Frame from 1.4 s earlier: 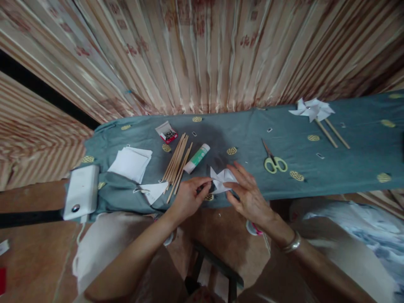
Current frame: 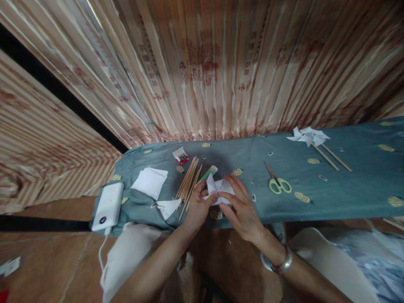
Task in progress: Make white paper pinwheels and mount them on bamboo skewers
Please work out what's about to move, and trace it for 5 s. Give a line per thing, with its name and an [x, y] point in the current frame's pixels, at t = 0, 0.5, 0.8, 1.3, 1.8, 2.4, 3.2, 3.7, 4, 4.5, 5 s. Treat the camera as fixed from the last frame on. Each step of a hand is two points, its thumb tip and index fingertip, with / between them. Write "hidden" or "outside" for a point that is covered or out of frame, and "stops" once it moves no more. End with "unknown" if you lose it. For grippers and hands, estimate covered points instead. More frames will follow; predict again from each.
left hand: [222, 194]/[214, 182] [217, 192]/[207, 180] [216, 193]/[207, 179] [211, 187]/[204, 171] [213, 190]/[208, 176] [215, 192]/[210, 176] [215, 191]/[209, 177] [214, 190]/[209, 177] [215, 194]/[211, 180] [220, 201]/[218, 183] [221, 197]/[216, 182]
right hand: [221, 205]/[217, 195] [226, 195]/[213, 194] [225, 192]/[212, 194] [233, 180]/[230, 179] [224, 189]/[221, 184] [220, 193]/[218, 188] [219, 189]/[220, 187] [223, 185]/[223, 183] [232, 193]/[227, 185] [227, 203]/[227, 206] [226, 196]/[226, 198]

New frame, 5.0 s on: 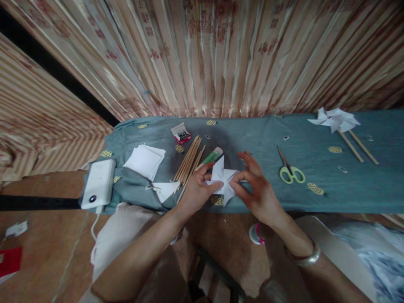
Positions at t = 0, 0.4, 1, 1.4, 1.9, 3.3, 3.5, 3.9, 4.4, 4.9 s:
white paper pinwheel without a stick: [225, 180] [224, 180] [223, 181] [224, 182] [221, 172] [223, 179] [224, 180] [223, 182] [224, 184] [220, 173]
left hand: [225, 184]/[220, 165] [225, 184]/[219, 166] [227, 185]/[220, 162] [226, 185]/[220, 163] [219, 175]/[213, 157] [222, 182]/[223, 173] [224, 183]/[223, 183] [223, 184]/[224, 186] [224, 188]/[223, 189] [222, 176]/[220, 174]
right hand: [232, 183]/[232, 185] [230, 183]/[231, 185] [228, 183]/[230, 186] [227, 184]/[230, 187] [235, 174]/[235, 160] [224, 182]/[227, 167] [224, 181]/[228, 169] [224, 183]/[227, 172] [223, 186]/[226, 174] [229, 185]/[229, 184]

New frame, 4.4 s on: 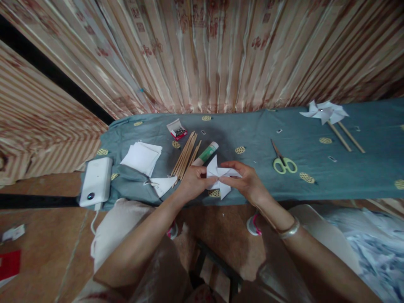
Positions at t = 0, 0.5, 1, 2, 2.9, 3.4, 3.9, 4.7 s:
white paper pinwheel without a stick: [219, 177] [215, 165] [215, 167] [216, 166] [218, 165] [217, 165] [221, 172] [220, 170]
left hand: [219, 180]/[218, 181] [216, 168]/[215, 167] [217, 169]/[215, 170] [220, 168]/[216, 169] [221, 168]/[218, 171] [218, 168]/[216, 167] [223, 174]/[220, 173] [223, 172]/[220, 174]
right hand: [218, 178]/[221, 167] [223, 177]/[223, 176] [218, 177]/[219, 179] [223, 172]/[224, 176] [223, 171]/[224, 175] [238, 160]/[236, 165] [226, 172]/[225, 176] [227, 167]/[231, 185]

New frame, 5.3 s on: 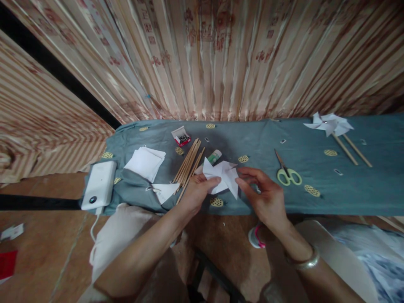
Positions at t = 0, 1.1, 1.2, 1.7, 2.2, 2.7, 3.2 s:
left hand: [225, 179]/[222, 180] [227, 185]/[224, 187] [227, 184]/[224, 186] [226, 186]/[222, 188] [224, 185]/[222, 187] [223, 181]/[220, 179] [226, 181]/[222, 178]
right hand: [237, 179]/[238, 172] [231, 189]/[221, 182] [231, 190]/[221, 183] [229, 194]/[219, 185] [230, 196]/[218, 186] [237, 187]/[232, 172] [231, 180]/[230, 169]

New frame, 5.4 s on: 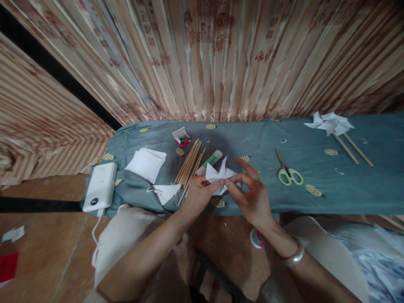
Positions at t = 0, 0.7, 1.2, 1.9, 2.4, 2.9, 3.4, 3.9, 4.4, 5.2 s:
white paper pinwheel without a stick: [222, 177] [221, 175] [219, 175] [216, 181] [210, 181] [206, 180] [210, 175] [193, 159] [137, 132] [141, 132]
left hand: [228, 181]/[223, 180] [224, 178]/[222, 178] [222, 177]/[218, 178] [217, 182]/[217, 185] [211, 183]/[212, 185] [207, 184]/[207, 185] [211, 175]/[214, 178] [190, 159]/[190, 162] [139, 132]/[144, 136] [142, 131]/[146, 138]
right hand: [228, 181]/[228, 185] [226, 181]/[227, 184] [239, 182]/[238, 177] [212, 183]/[214, 180] [207, 183]/[204, 174] [203, 185]/[200, 173] [206, 177]/[205, 168] [215, 151]/[210, 156] [196, 148]/[194, 149] [180, 141]/[181, 144]

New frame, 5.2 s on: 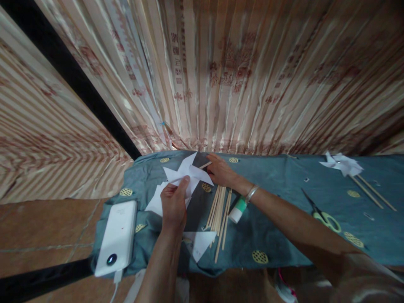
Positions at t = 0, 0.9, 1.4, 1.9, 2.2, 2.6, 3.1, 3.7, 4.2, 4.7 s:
white paper pinwheel without a stick: [187, 174] [210, 181] [253, 218] [258, 228] [260, 224] [265, 225] [271, 230] stops
small metal thumbtack: hidden [253, 196] [272, 225] [273, 229] [274, 233] [275, 238] [273, 232] [276, 234] stops
left hand: [193, 176]/[190, 179] [214, 186]/[209, 189] [257, 221]/[250, 223] [268, 230]/[261, 232] [264, 227]/[257, 230] [273, 228]/[269, 230] [286, 233]/[277, 233] [284, 236]/[278, 234] [283, 237]/[278, 235] [274, 236]/[275, 240]
right hand: [206, 175]/[207, 177] [253, 198]/[254, 201] [277, 227]/[273, 223] [272, 226]/[268, 227] [282, 222]/[277, 225] [281, 240]/[279, 244] stops

